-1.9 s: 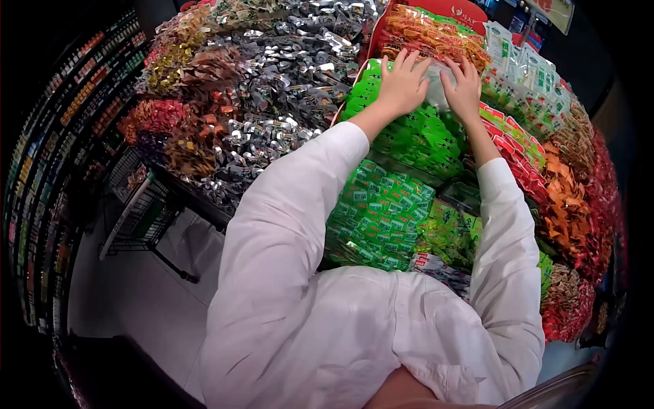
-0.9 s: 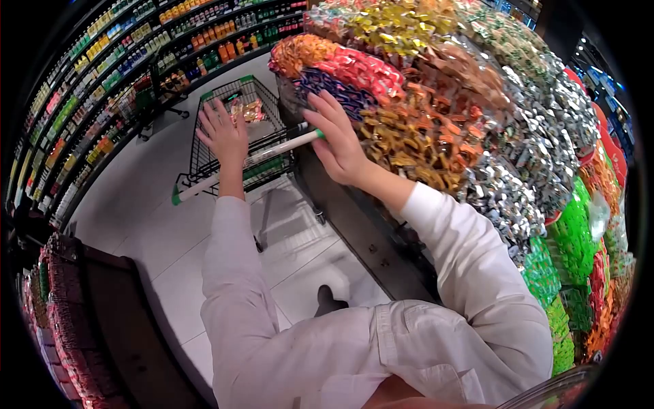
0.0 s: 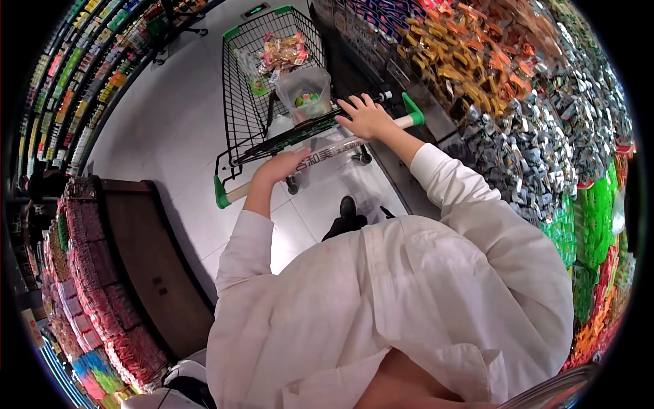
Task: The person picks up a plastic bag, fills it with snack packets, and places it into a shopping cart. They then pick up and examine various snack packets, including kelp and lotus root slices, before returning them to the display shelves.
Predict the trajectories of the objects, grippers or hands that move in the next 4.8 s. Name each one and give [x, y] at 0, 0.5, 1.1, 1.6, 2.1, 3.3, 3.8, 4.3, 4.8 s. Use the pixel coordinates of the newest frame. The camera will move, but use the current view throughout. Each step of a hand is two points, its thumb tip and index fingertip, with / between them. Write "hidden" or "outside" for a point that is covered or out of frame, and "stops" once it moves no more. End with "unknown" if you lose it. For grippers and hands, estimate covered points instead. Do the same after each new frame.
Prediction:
shopping cart with green trim: [286, 100] [323, 160] [358, 211] stops
clear plastic bag of snacks: [305, 94] [305, 94] [376, 236] [372, 217] [383, 213] [381, 242] stops
stack of snack packets: hidden hidden hidden hidden hidden [382, 196] [448, 284] [518, 331] [543, 348]
red-edged orange snack packet: hidden hidden hidden [362, 223] [351, 202] [395, 217] [455, 315] [505, 347] [530, 362]
lime green snack packet: hidden hidden hidden hidden hidden [406, 190] [471, 293] [521, 336] [544, 352]
red and white kelp packet: hidden hidden hidden hidden hidden [388, 187] [473, 277] [532, 327] [552, 346]
left hand: [309, 147]/[302, 170] [349, 260]/[341, 251] [365, 272]/[360, 268] [356, 223]/[358, 207] [382, 226]/[393, 210] [346, 189]/[337, 174] [442, 297]/[446, 262] [513, 346]/[522, 328] [542, 353]/[543, 345]
right hand: [339, 119]/[341, 99] [389, 225]/[392, 201] [400, 239]/[399, 227] [372, 218]/[375, 212] [364, 212]/[366, 200] [400, 195]/[402, 187] [473, 299]/[477, 279] [526, 338]/[533, 326] [547, 357]/[554, 352]

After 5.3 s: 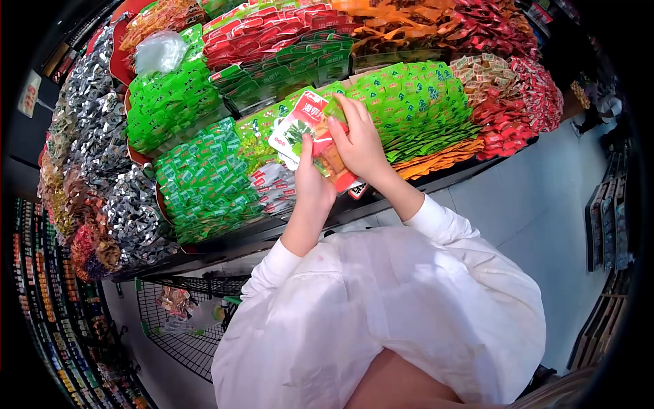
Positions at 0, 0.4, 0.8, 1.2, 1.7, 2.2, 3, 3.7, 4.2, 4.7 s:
stack of snack packets: [301, 141] [287, 122] [325, 128] [394, 119] [446, 123] [454, 115] [473, 110] [467, 107] [450, 106] [452, 110]
red-edged orange snack packet: [333, 164] [311, 137] [353, 114] [440, 114] [513, 102] [512, 84] [496, 105] [489, 104] [519, 92] [512, 89]
lime green snack packet: [329, 128] [309, 102] [334, 118] [400, 107] [448, 111] [456, 107] [483, 87] [472, 100] [451, 98] [454, 100]
red and white kelp packet: [302, 121] [285, 104] [315, 99] [381, 87] [433, 96] [440, 89] [466, 84] [457, 83] [434, 81] [437, 84]
left hand: [305, 135]/[325, 123] [287, 117]/[313, 108] [314, 111]/[333, 107] [381, 101]/[396, 100] [437, 108]/[442, 105] [446, 102]/[447, 99] [470, 97]/[475, 98] [464, 96]/[465, 95] [441, 93]/[441, 90] unknown
right hand: [333, 120]/[339, 96] [304, 118]/[307, 95] [349, 90]/[355, 79] [441, 85]/[434, 91] [520, 100]/[517, 89] [518, 88]/[521, 73] [508, 122]/[504, 116] [490, 106]/[483, 88] [525, 103]/[526, 79] [514, 91]/[507, 81]

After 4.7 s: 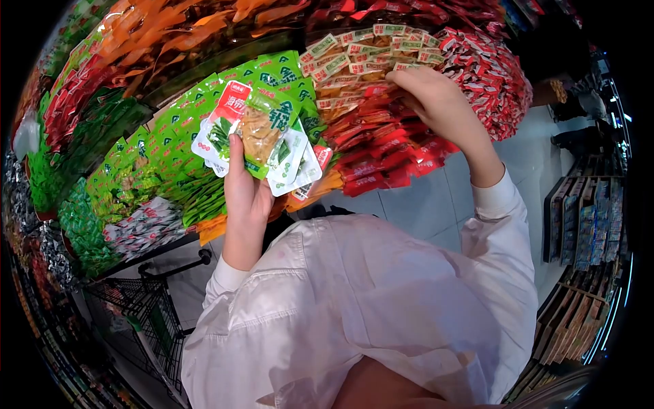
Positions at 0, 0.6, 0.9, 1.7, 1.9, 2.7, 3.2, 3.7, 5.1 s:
stack of snack packets: [261, 148] [265, 155] [263, 156] [259, 157] [253, 154] [252, 173] [137, 202] [123, 204] [119, 206]
red-edged orange snack packet: [401, 94] [376, 94] [375, 98] [362, 113] [361, 111] hidden hidden hidden hidden
lime green snack packet: [269, 129] [278, 131] [277, 133] [274, 138] [271, 136] [279, 128] [269, 108] [179, 98] [149, 115]
red and white kelp packet: [232, 112] [239, 115] [238, 117] [234, 120] [231, 120] [225, 132] [107, 194] [98, 191] [100, 185]
white seaweed packet: hidden hidden hidden hidden hidden [220, 170] [119, 207] [107, 205] [108, 202]
green and white kelp packet: hidden hidden hidden hidden hidden [277, 179] [141, 198] [131, 203] [128, 209]
right hand: [410, 95]/[392, 78] [384, 113]/[384, 105] [383, 102]/[379, 91] [367, 109]/[365, 102] [368, 106]/[366, 87] [284, 121]/[287, 81] [295, 100]/[289, 78] [190, 89]/[187, 71] [154, 104]/[139, 106]

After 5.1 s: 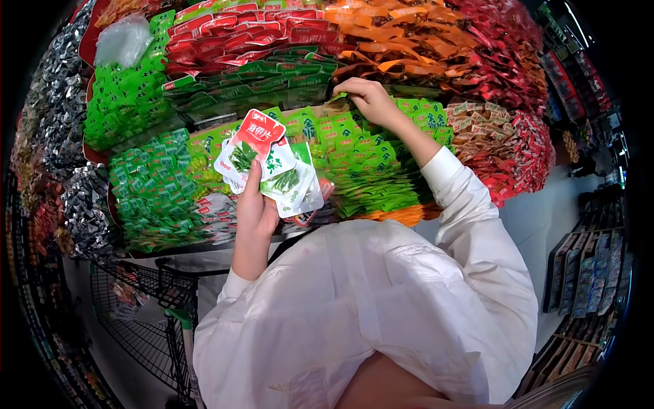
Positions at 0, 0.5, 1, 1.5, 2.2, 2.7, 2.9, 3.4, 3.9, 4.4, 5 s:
stack of snack packets: [274, 174] [277, 172] [301, 166] [364, 173] [369, 179] [378, 186] [363, 185] [287, 149] [191, 143] [200, 95] [233, 83]
red and white kelp packet: [252, 141] [257, 139] [282, 125] [362, 128] [405, 153] [421, 166] [415, 187] [344, 172] [271, 140] outside outside
white seaweed packet: [255, 164] [260, 161] [285, 150] [352, 153] [352, 166] [367, 177] [356, 177] [285, 142] [181, 128] [196, 76] [230, 69]
green and white kelp packet: [287, 180] [291, 179] [313, 177] [376, 183] [385, 194] hidden hidden hidden [208, 160] [210, 116] [242, 103]
left hand: [253, 162]/[267, 150] [259, 160]/[273, 149] [282, 150]/[298, 137] [356, 154]/[364, 143] [359, 168]/[367, 154] [381, 181]/[379, 169] [372, 184]/[368, 170] [298, 157]/[303, 143] [183, 133]/[199, 119] [191, 84]/[213, 73] [226, 74]/[247, 68]
right hand: [351, 95]/[334, 88] [340, 99]/[341, 94] [345, 116]/[331, 103] [378, 131]/[372, 117] [413, 146]/[411, 140] [425, 159]/[418, 158] [418, 186]/[405, 182] [341, 172]/[332, 161] [272, 137]/[268, 130] outside outside

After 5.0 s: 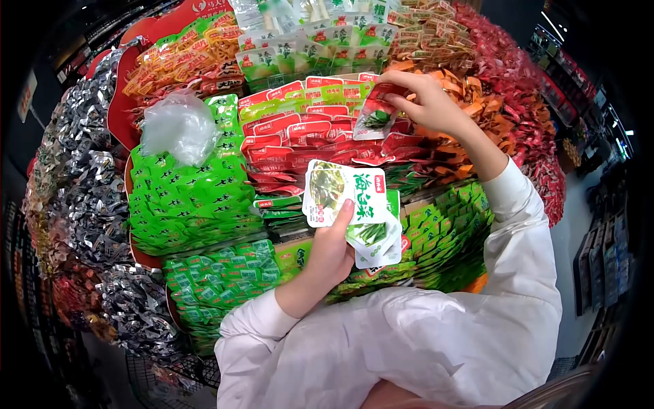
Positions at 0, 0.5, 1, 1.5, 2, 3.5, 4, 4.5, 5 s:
stack of snack packets: [353, 210] [353, 213] [349, 217] [332, 212] [323, 213] [272, 345] [329, 378] [340, 372] [323, 347]
red and white kelp packet: [378, 110] [372, 128] [381, 128] [378, 131] [375, 133] hidden hidden hidden hidden
white seaweed packet: [346, 193] [348, 196] [342, 199] [321, 195] [312, 196] [401, 290] [388, 316] [390, 309] [398, 322]
green and white kelp packet: [369, 233] [370, 235] [365, 237] [350, 230] [343, 230] [273, 346] [330, 377] [341, 372] [327, 347]
left hand: [348, 202]/[361, 191] [349, 204]/[364, 197] [344, 206]/[359, 197] [325, 202]/[340, 189] [315, 201]/[331, 187] [266, 347]/[260, 332] [325, 379]/[314, 368] [334, 372]/[327, 361] [320, 347]/[313, 332]
right hand: [390, 95]/[378, 80] [377, 148]/[378, 123] [371, 145]/[372, 140] [365, 146]/[377, 153] [367, 158]/[370, 145] [419, 284]/[419, 268] [399, 302]/[385, 301] [375, 321]/[376, 310] [370, 346]/[370, 324]

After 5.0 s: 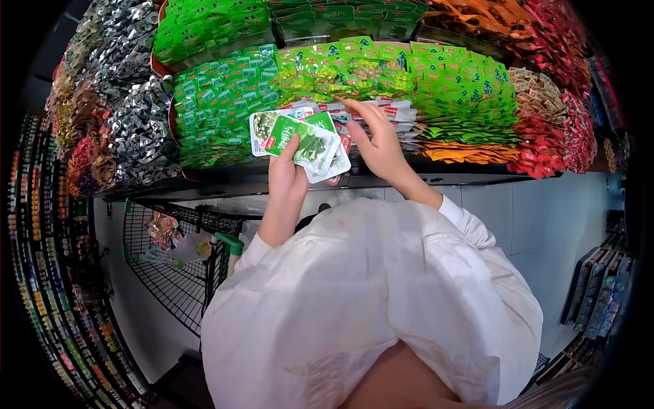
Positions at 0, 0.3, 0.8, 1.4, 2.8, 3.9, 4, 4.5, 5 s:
stack of snack packets: [299, 141] [291, 126] [280, 141] [275, 148] [283, 156] [294, 166] [292, 168] [291, 170] [305, 147]
green and white kelp packet: [304, 142] [298, 128] [292, 122] [282, 134] [330, 119] [298, 173] [296, 177] [294, 178] [309, 156]
left hand: [295, 136]/[293, 122] [295, 125]/[295, 111] [287, 144]/[279, 125] [277, 145]/[275, 133] [287, 159]/[285, 140] [296, 179]/[294, 160] [294, 182]/[291, 162] [294, 181]/[291, 161] [306, 162]/[307, 138]
right hand: [345, 132]/[348, 102] [310, 148]/[327, 107] [301, 134]/[305, 131] [295, 142]/[297, 127] [337, 125]/[347, 100] [370, 110]/[370, 105] [376, 115]/[375, 109] [380, 108]/[380, 106] [365, 123]/[371, 112]

